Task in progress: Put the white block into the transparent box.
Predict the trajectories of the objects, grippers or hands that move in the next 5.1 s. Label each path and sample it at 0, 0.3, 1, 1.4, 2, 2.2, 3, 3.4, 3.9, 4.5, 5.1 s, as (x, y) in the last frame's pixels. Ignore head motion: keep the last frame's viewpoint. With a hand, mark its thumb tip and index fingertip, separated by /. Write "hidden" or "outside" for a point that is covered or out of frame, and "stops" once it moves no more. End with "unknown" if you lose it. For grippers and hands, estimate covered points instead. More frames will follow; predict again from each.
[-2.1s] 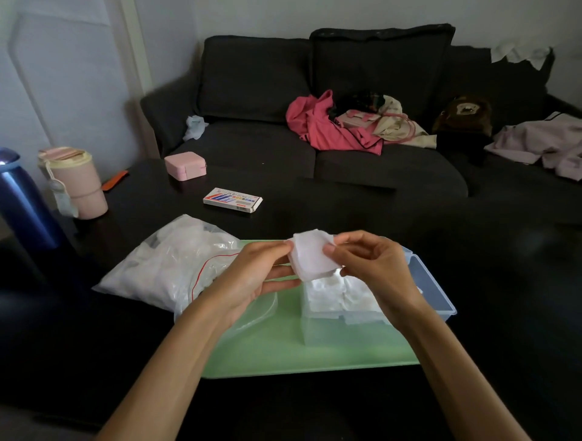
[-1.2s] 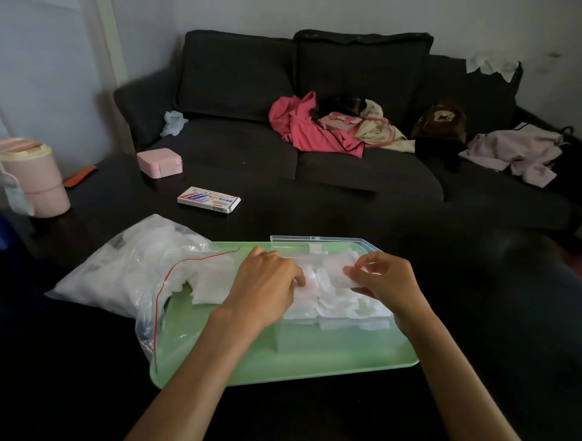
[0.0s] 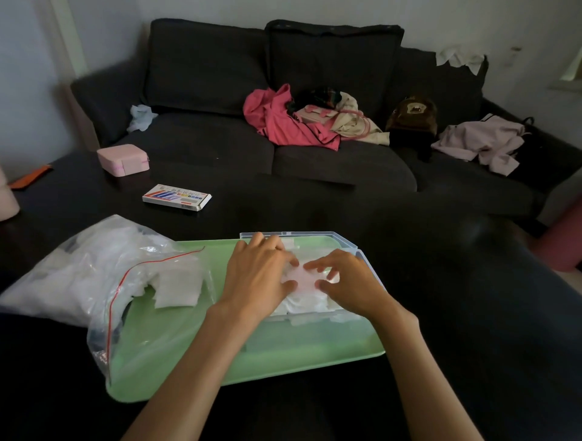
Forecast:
clear zip bag of cotton pads: (105, 282) (105, 282) (107, 262) (100, 278) (87, 281) (85, 290) (87, 283) (81, 286) (85, 290) stops
white cotton pad stack: hidden hidden hidden hidden hidden hidden (142, 307) (155, 291) (180, 256) (322, 235) (340, 278)
left hand: (304, 274)/(302, 251) (303, 277)/(299, 262) (138, 265)/(146, 253) (123, 245)/(122, 246) (98, 251)/(102, 270) (94, 247)/(95, 265) (156, 310)/(125, 265) (159, 308)/(138, 231) (215, 228)/(213, 237) (296, 240)/(299, 234) (290, 283)/(307, 281)
right hand: (314, 281)/(300, 265) (311, 288)/(298, 275) (200, 282)/(185, 273) (179, 289)/(188, 264) (145, 281)/(183, 275) (166, 269)/(178, 269) (165, 318)/(180, 296) (202, 272)/(203, 282) (236, 254)/(219, 247) (341, 236)/(342, 233) (356, 268)/(339, 259)

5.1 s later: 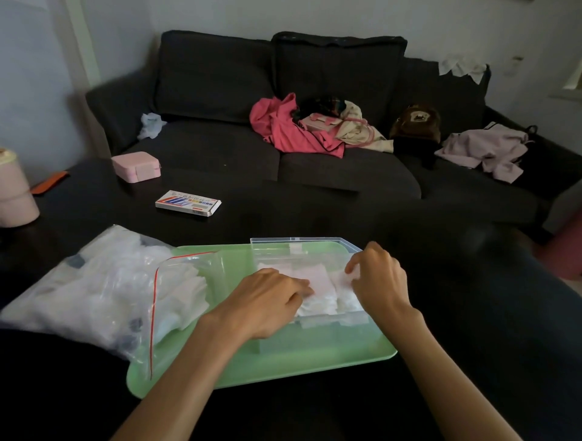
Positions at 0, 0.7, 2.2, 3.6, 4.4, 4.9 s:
white cotton pad stack: hidden hidden (232, 259) (282, 324) (279, 328) (279, 332)
left hand: (302, 287)/(318, 285) (204, 265)/(187, 245) (219, 236)/(218, 236) (264, 272)/(272, 280) stops
right hand: (364, 273)/(348, 264) (271, 254)/(264, 247) (241, 261)/(234, 257) (290, 314)/(285, 316) (286, 292)/(288, 326) (288, 300)/(294, 328)

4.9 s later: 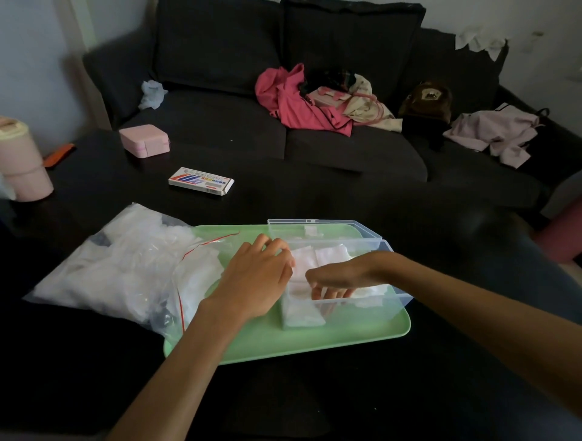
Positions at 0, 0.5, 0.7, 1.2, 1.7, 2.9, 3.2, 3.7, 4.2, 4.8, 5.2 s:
clear zip bag of cotton pads: (129, 271) (129, 271) (137, 269) (137, 272) (127, 271) (127, 271) (127, 271) (127, 271) (127, 271) (127, 271) (140, 263)
white cotton pad stack: hidden hidden hidden (186, 294) (243, 240) (262, 249) (267, 255) (309, 282) (309, 285) (305, 292) hidden
left hand: (289, 256)/(293, 262) (207, 249)/(187, 225) (164, 278)/(144, 277) (146, 281)/(147, 289) (203, 221)/(226, 258) (235, 242)/(240, 245) (258, 249)/(256, 250) (278, 264)/(285, 252) (300, 278)/(297, 293) (300, 275)/(304, 293) (172, 259)/(140, 244)
right hand: (311, 282)/(315, 307) (280, 243)/(274, 247) (228, 262)/(210, 267) (161, 303)/(181, 288) (242, 250)/(249, 245) (269, 242)/(264, 242) (270, 248)/(266, 242) (314, 284)/(319, 276) (324, 281)/(320, 279) (330, 283)/(308, 300) (234, 264)/(224, 260)

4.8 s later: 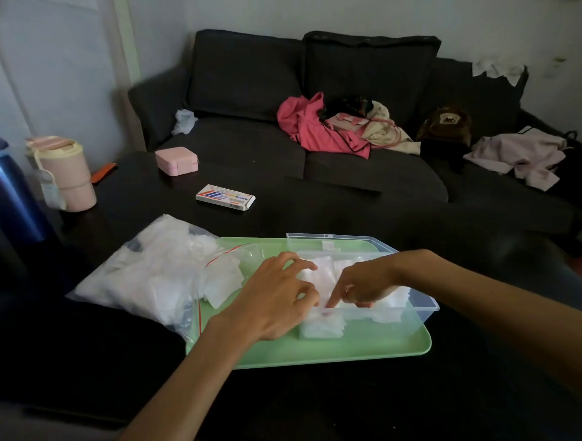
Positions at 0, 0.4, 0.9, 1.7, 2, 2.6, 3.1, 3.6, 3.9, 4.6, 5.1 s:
clear zip bag of cotton pads: (159, 275) (168, 267) (170, 268) (170, 272) (160, 271) (160, 271) (160, 271) (160, 271) (160, 271) (167, 275) (167, 274)
white cotton pad stack: hidden hidden (212, 268) (236, 261) (282, 253) (353, 264) (353, 300) (362, 315) (363, 320) (358, 321) (358, 321)
left hand: (316, 283)/(320, 302) (197, 263)/(170, 249) (152, 248)/(153, 269) (185, 243)/(178, 229) (254, 212)/(266, 218) (338, 266)/(339, 253) (317, 283)/(337, 286) (314, 284)/(334, 291) (314, 282)/(336, 288) (134, 264)/(106, 252) (134, 265)/(148, 269)
right hand: (347, 294)/(324, 311) (255, 269)/(245, 266) (220, 267)/(219, 254) (240, 273)/(244, 266) (285, 260)/(280, 253) (353, 264)/(361, 253) (361, 307)/(370, 304) (343, 288)/(348, 311) (340, 284)/(349, 322) (231, 275)/(219, 263) (176, 286)/(204, 268)

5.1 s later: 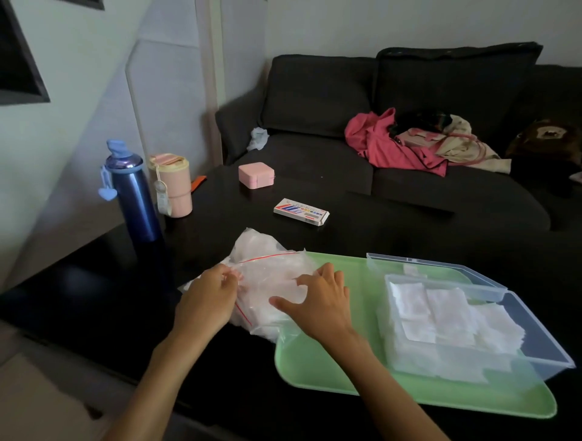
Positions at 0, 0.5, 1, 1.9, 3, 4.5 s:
white cotton pad stack: (293, 289) (305, 273) (400, 257) (407, 287) (398, 292) (463, 288)
left hand: (234, 272)/(243, 276) (272, 276)/(270, 259) (339, 230)/(354, 265) (391, 285)/(406, 275) (385, 283)/(400, 283) (453, 281)/(448, 280)
right hand: (268, 296)/(290, 281) (303, 286)/(314, 277) (395, 269)/(402, 256) (423, 289)/(408, 267) (407, 292)/(413, 285) (456, 286)/(447, 281)

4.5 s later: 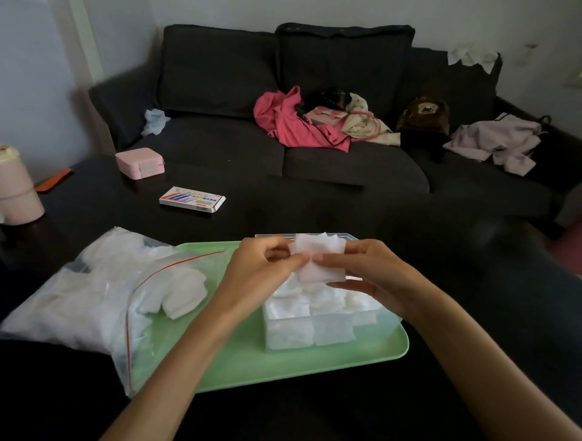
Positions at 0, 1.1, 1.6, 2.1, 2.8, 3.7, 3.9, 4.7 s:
clear zip bag of cotton pads: (111, 296) (111, 296) (111, 296) (111, 296) (113, 290) (106, 292) (103, 297) (96, 297)
white cotton pad stack: (319, 257) (325, 295) (327, 315) hidden hidden hidden hidden hidden
white cotton pad stack: hidden hidden hidden hidden (162, 286) (144, 282) (166, 268) (275, 256)
left hand: (310, 252)/(307, 252) (323, 300)/(321, 282) (318, 288)/(323, 283) (161, 279)/(157, 264) (74, 282)/(81, 272) (76, 270)/(72, 239) (101, 262)/(101, 216) (260, 252)/(266, 246)
right hand: (311, 257)/(307, 253) (350, 299)/(348, 297) (325, 287)/(321, 320) (236, 270)/(224, 271) (156, 290)/(168, 282) (142, 302)/(141, 290) (160, 283)/(175, 267) (277, 250)/(275, 242)

